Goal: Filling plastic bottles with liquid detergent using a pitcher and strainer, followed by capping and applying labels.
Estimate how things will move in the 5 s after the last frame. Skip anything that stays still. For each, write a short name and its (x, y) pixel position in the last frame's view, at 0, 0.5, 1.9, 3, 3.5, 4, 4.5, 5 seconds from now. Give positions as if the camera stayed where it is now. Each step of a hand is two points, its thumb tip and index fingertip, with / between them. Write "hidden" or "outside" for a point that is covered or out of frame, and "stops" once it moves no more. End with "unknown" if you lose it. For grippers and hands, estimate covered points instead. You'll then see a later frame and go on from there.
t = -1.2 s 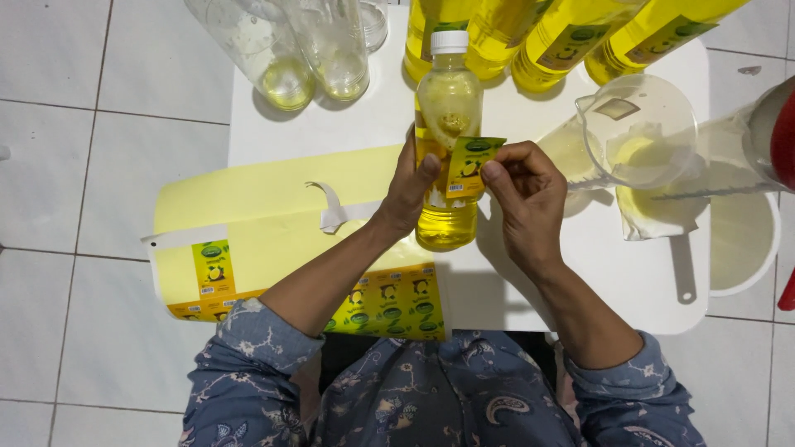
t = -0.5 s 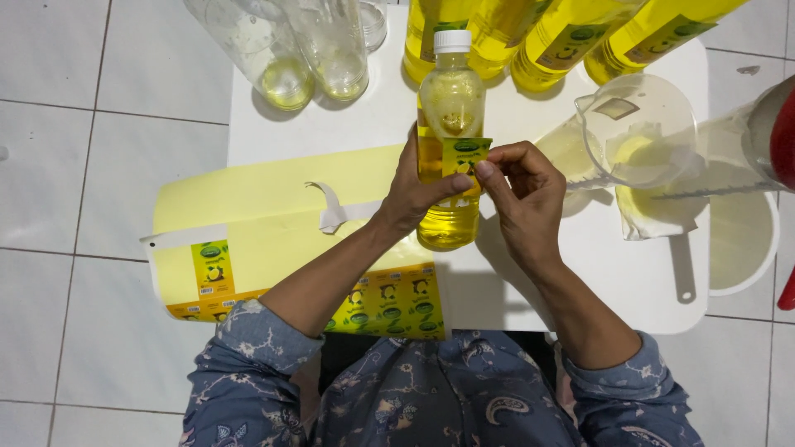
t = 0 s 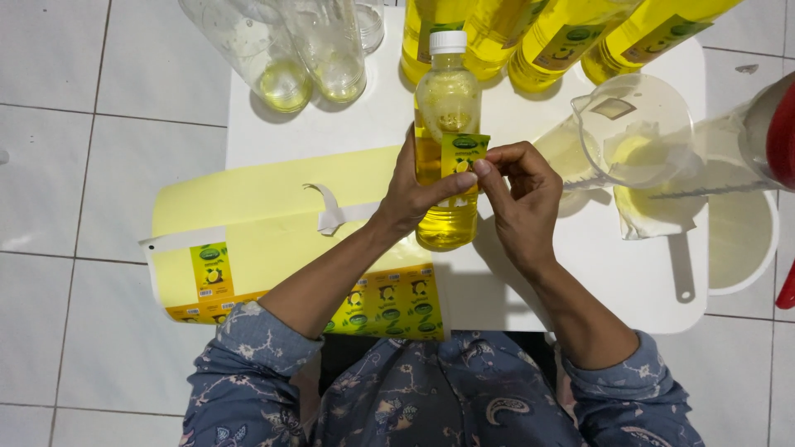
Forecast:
white-capped bottle of yellow detergent: (446, 147) (447, 149) (454, 150) (462, 147) (459, 144) (450, 142) (466, 133) (462, 79)
green and yellow sticker label: (462, 164) (462, 164) (463, 168) (472, 175) (471, 168) (467, 167) (472, 137) (477, 108)
left hand: (470, 184)/(450, 115) (471, 181)/(455, 118) (467, 190)/(462, 119) (420, 146)/(462, 107) (419, 151)/(455, 106) (459, 177)/(447, 102) (486, 176)/(449, 86) (445, 130)/(416, 80)
right hand: (474, 163)/(478, 161) (474, 159)/(481, 152) (479, 123)/(492, 133) (471, 147)/(505, 125) (449, 162)/(499, 127) (436, 201)/(501, 89) (453, 180)/(498, 102) (444, 128)/(499, 63)

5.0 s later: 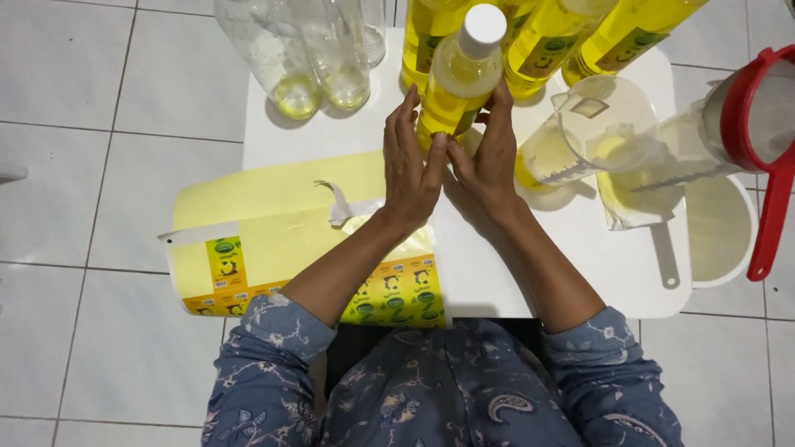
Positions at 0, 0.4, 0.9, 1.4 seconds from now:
white-capped bottle of yellow detergent: (457, 89) (425, 75) (415, 71) (411, 117)
green and yellow sticker label: (471, 115) (439, 103) (425, 105) hidden
left hand: (443, 136)/(416, 92) (428, 128)/(389, 87) (422, 127)/(376, 84) (459, 143)/(406, 103)
right hand: (442, 135)/(489, 74) (410, 121)/(450, 57) (453, 117)/(458, 36) unknown

